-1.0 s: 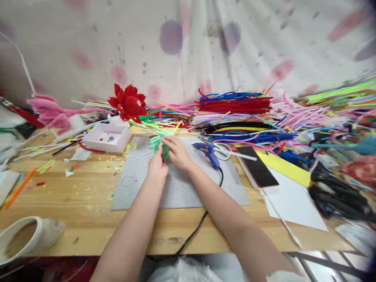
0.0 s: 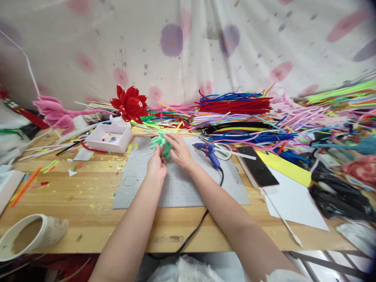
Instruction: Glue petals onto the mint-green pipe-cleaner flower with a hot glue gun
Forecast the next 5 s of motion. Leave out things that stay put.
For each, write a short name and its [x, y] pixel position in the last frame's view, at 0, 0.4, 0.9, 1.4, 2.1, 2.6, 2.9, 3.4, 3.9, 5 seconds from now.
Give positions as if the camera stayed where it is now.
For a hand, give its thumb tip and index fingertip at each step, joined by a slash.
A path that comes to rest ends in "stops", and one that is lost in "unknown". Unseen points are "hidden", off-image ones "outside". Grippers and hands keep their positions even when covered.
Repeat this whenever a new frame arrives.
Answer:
mint-green pipe-cleaner flower: [162, 143] [165, 144] [165, 145] [165, 145] [165, 145] [175, 148] [175, 146] [169, 146] [166, 148] [166, 148]
left hand: [157, 143]/[163, 145] [150, 149]/[151, 149] [129, 154]/[133, 159] [136, 156]/[134, 151] [153, 150]/[153, 141] [165, 149]/[165, 139] [161, 143]/[165, 138] [156, 146]/[158, 137] [144, 156]/[143, 156] [154, 156]/[153, 155]
right hand: [173, 149]/[162, 137] [181, 145]/[170, 134] [190, 156]/[179, 150] [209, 170]/[207, 173] [204, 174]/[200, 173] [203, 173]/[200, 171] [203, 172]/[199, 172] [204, 172]/[200, 171] [217, 176]/[218, 181] [211, 151]/[210, 150]

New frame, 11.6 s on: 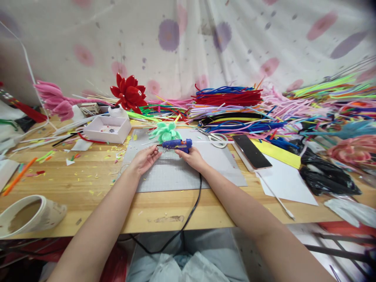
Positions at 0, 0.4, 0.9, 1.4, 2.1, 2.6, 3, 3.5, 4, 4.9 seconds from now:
blue hot glue gun: [180, 146] [180, 146] [180, 145] [192, 139] [207, 136] stops
left hand: [155, 147]/[157, 147] [155, 147]/[157, 147] [155, 147]/[156, 146] [154, 147]/[156, 146] [152, 142]/[152, 141] [162, 131]/[162, 133] [164, 126]/[162, 126] [164, 126]/[162, 127] [156, 127]/[156, 129] [155, 127]/[157, 128]
right hand: [175, 150]/[178, 154] [176, 150]/[179, 155] [175, 150]/[178, 154] [197, 137]/[189, 149] [203, 138]/[207, 138] [191, 148]/[195, 149] [182, 128]/[174, 119] [172, 127]/[169, 124] [164, 127]/[161, 125] [162, 128]/[161, 129]

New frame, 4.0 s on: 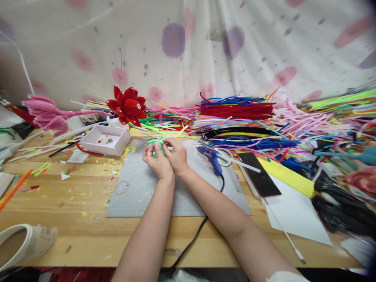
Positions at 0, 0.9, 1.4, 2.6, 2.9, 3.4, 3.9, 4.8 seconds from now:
mint-green pipe-cleaner flower: [159, 147] [159, 147] [159, 147] [162, 151] [164, 153] [167, 150] stops
left hand: [156, 144]/[156, 145] [155, 144]/[157, 143] [155, 143]/[156, 144] [139, 149]/[140, 149] [128, 150]/[129, 151] [165, 157]/[158, 150] [162, 153]/[161, 145] [130, 160]/[130, 165]
right hand: [164, 144]/[161, 143] [162, 145]/[161, 146] [162, 145]/[161, 147] [171, 147]/[171, 143] [182, 159]/[183, 151] [184, 148]/[177, 143] [186, 143]/[179, 142] [188, 158]/[186, 157]

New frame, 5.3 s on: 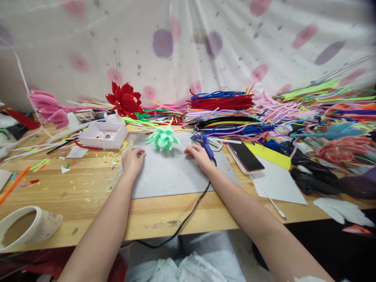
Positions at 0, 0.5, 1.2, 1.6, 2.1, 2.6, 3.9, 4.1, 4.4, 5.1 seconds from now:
blue hot glue gun: [203, 143] [203, 143] [203, 143] [203, 143] [203, 143] [202, 141] [185, 148] [184, 148] [184, 148] [182, 151]
left hand: [145, 153]/[145, 153] [140, 149]/[141, 150] [152, 155]/[152, 153] [144, 153]/[146, 149] [145, 151]/[146, 151] [155, 151]/[152, 150] [155, 152]/[155, 151] stops
right hand: [187, 146]/[186, 151] [205, 160]/[205, 164] [168, 189]/[173, 184] [176, 171]/[180, 172] [188, 173]/[188, 174] [196, 149]/[200, 147] [180, 152]/[179, 158] [180, 152]/[179, 158] [180, 152]/[180, 158] [176, 155]/[179, 160]

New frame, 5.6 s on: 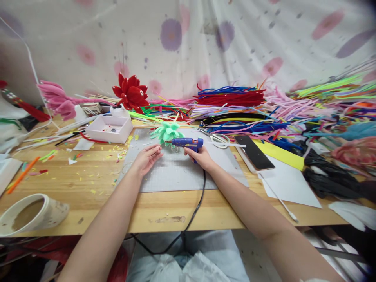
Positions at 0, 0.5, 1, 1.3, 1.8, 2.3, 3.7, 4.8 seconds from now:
blue hot glue gun: [191, 145] [187, 146] [186, 147] [186, 147] [186, 147] [185, 147] [206, 136] [210, 137]
left hand: [158, 148]/[159, 146] [160, 148]/[160, 147] [160, 147]/[161, 148] [160, 148]/[161, 147] [160, 148]/[160, 147] [160, 148]/[160, 148] [173, 144]/[172, 143] [175, 140]/[177, 139]
right hand: [184, 148]/[186, 154] [182, 151]/[185, 155] [180, 152]/[185, 157] [180, 152]/[184, 157] [180, 152]/[184, 157] [180, 153]/[184, 157] [203, 140]/[206, 139] [185, 141]/[175, 133]

